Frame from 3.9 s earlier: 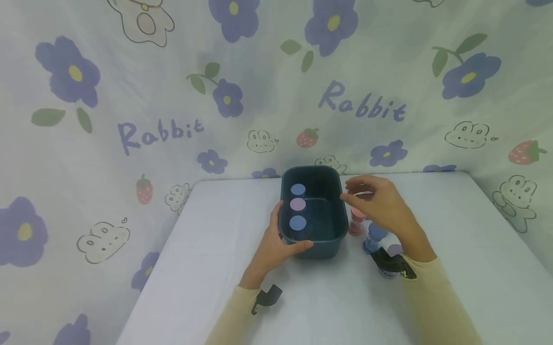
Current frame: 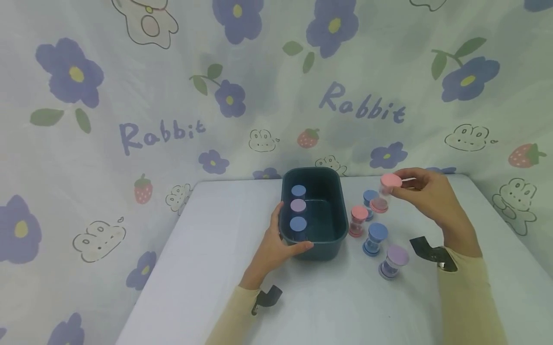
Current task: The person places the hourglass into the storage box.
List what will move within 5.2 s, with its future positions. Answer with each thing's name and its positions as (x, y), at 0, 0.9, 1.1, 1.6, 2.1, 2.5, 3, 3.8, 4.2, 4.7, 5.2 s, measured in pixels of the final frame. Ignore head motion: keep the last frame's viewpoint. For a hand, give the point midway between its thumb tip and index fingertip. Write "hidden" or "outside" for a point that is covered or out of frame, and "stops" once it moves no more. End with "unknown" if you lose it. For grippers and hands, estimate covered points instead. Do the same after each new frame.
pink hourglass: (385, 193) (350, 175) (340, 173) (326, 173) (319, 175) (317, 181) (314, 190) (314, 198) stops
right hand: (384, 184) (345, 164) (333, 162) (319, 163) (313, 164) (310, 172) (304, 182) (305, 193) stops

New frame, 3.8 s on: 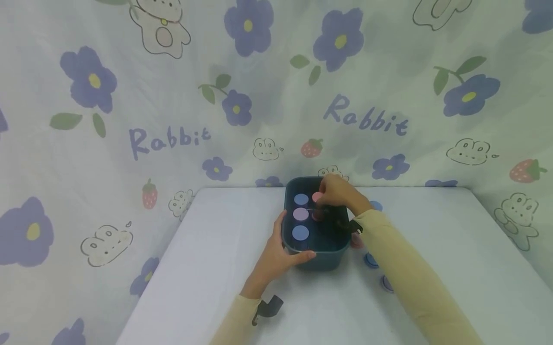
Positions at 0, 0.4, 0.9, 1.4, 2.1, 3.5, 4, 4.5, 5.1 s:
pink hourglass: (357, 239) (357, 239) (357, 239) (357, 239) (357, 239) (362, 229) stops
right hand: (309, 201) (308, 204) (308, 204) (307, 203) (341, 178) (358, 219) (354, 223) (353, 224) (356, 218)

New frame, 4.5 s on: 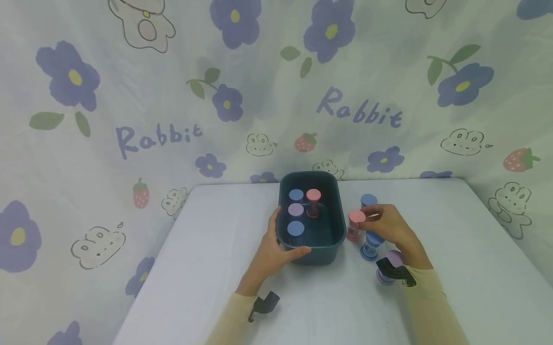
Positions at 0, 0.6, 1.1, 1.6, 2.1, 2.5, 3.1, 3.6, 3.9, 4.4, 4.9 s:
pink hourglass: (355, 225) (356, 222) (359, 217) (360, 213) (362, 212) (362, 209) (361, 207) (355, 202) (347, 197) (333, 194) (320, 197)
right hand: (348, 219) (351, 213) (354, 208) (356, 203) (357, 201) (357, 199) (357, 196) (352, 190) (344, 184) (329, 180) (314, 186)

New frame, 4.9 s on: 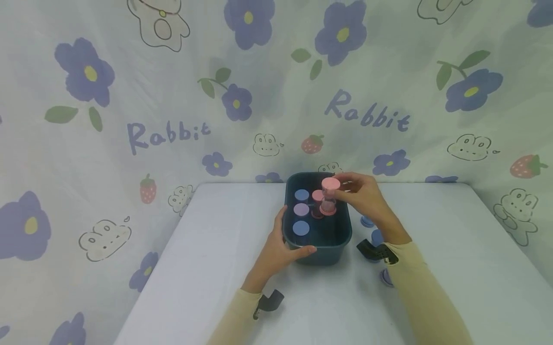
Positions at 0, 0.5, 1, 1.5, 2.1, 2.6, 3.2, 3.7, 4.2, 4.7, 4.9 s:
pink hourglass: (329, 196) (324, 201) (321, 204) (320, 205) (320, 207) (320, 213) (321, 216) stops
right hand: (322, 186) (317, 192) (313, 196) (312, 197) (311, 200) (311, 206) (312, 211) stops

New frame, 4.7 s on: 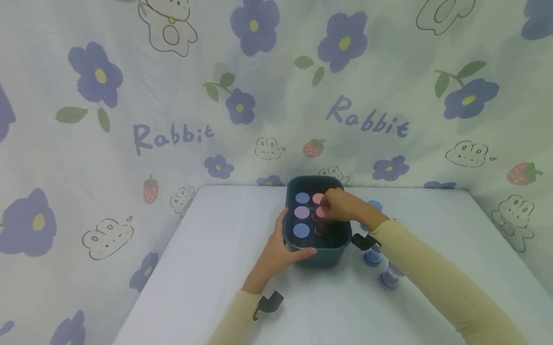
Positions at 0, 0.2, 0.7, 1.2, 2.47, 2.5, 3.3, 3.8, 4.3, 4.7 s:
blue hourglass: (371, 214) (371, 214) (371, 214) (371, 214) (371, 214) (371, 214) (373, 213) (373, 212) (377, 213) (381, 209)
right hand: (312, 216) (313, 213) (343, 187) (384, 186) (381, 202) (380, 203) (370, 207) (369, 207) (373, 206) (379, 203)

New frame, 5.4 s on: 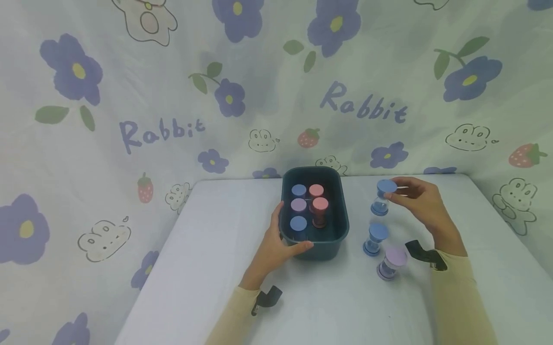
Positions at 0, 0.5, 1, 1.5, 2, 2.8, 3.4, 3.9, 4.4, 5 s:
blue hourglass: (383, 197) (383, 196) (378, 197) (373, 197) (354, 193) (329, 200) (322, 209) (319, 214) (317, 218) (316, 224)
right hand: (383, 189) (384, 187) (380, 187) (374, 188) (353, 181) (323, 190) (316, 203) (312, 209) (310, 213) (311, 220)

